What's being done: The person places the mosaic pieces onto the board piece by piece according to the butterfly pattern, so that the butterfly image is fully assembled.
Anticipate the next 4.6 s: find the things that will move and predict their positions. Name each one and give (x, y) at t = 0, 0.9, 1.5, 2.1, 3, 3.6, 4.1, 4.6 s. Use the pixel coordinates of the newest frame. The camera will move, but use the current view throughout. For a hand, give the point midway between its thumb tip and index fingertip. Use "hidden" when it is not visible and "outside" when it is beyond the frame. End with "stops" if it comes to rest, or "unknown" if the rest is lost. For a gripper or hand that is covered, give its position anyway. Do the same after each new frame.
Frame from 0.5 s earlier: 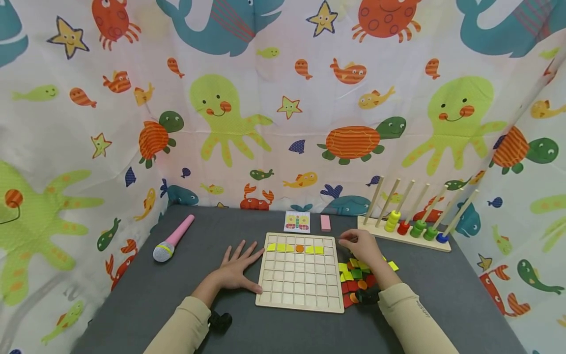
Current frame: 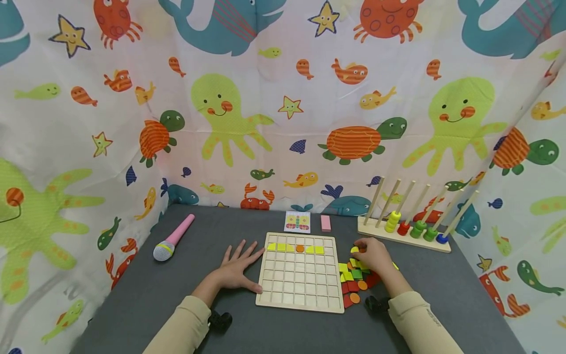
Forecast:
yellow square tile: (355, 250) (351, 239) (332, 247) (328, 250) stops
yellow square tile: (355, 263) (355, 263) (355, 263) (355, 263) (355, 263) (354, 262) (352, 251) (336, 250)
right hand: (354, 248) (349, 237) (331, 243) (329, 248) (346, 244) (353, 260) (353, 250) (338, 246)

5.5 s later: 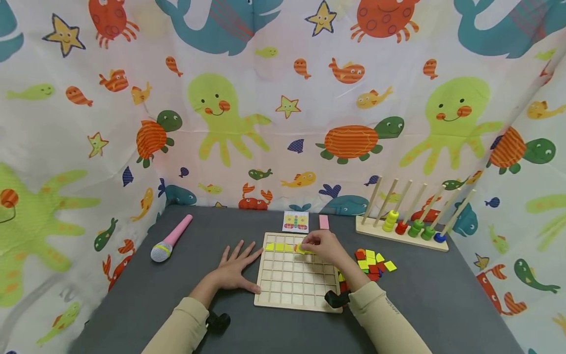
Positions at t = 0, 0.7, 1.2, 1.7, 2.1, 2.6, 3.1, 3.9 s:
yellow square tile: (305, 250) (280, 253) (272, 254) stops
right hand: (304, 246) (282, 248) (274, 248) (271, 251) (272, 251) (283, 244) (300, 243) (331, 247)

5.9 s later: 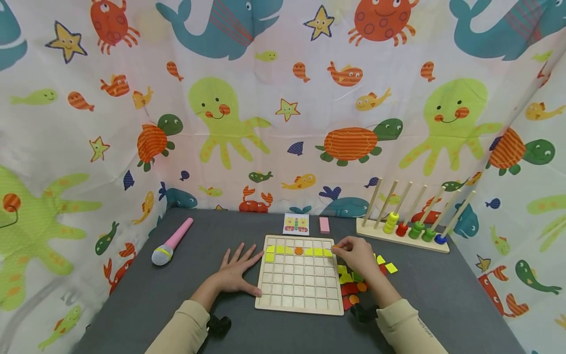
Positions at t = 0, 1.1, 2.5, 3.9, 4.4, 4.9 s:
orange round tile: (335, 250) (289, 251) (279, 259) stops
yellow square tile: (342, 269) (342, 269) (342, 269) (343, 269) (344, 267) (330, 261)
right hand: (336, 248) (291, 250) (287, 250) (342, 267) (346, 267) (331, 255)

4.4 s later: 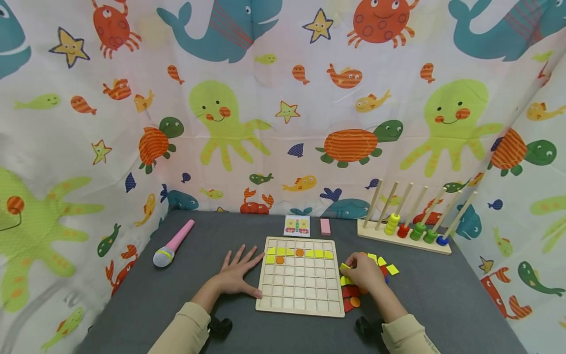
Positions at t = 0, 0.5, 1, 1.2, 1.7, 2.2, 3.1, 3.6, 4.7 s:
yellow square tile: (345, 268) (331, 262) (313, 258) (304, 257) (292, 259) stops
right hand: (346, 268) (332, 256) (315, 252) (307, 253) (295, 255) (291, 256) (303, 252) (324, 253) (358, 274)

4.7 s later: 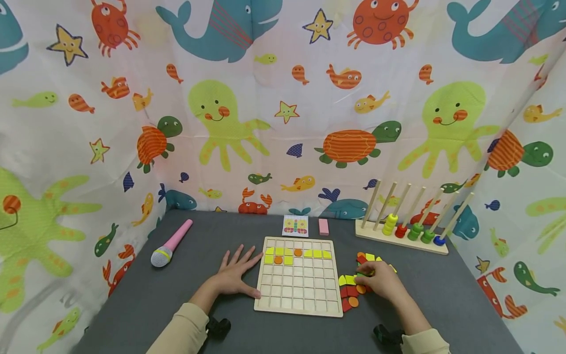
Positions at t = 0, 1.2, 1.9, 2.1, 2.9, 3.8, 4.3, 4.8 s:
green square tile: (359, 276) (330, 253) (299, 257) stops
right hand: (357, 274) (331, 251) (303, 254) (301, 257) (308, 254) (343, 266) (351, 278) (352, 275)

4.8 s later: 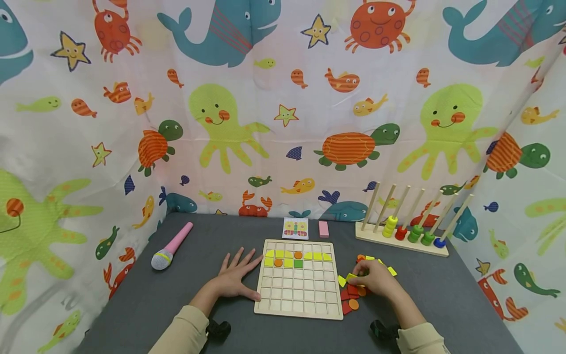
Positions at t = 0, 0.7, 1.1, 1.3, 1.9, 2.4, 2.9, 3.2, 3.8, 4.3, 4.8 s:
yellow square tile: (350, 278) (324, 260) (308, 260) stops
orange round tile: (362, 263) (362, 263) (362, 263) (362, 263) (362, 263) (361, 262) (359, 262) (359, 262) (354, 259) (336, 255) (320, 262)
right hand: (352, 277) (326, 256) (311, 256) (310, 258) (310, 261) (323, 253) (356, 247) (363, 252) (352, 256) (338, 253) (323, 259)

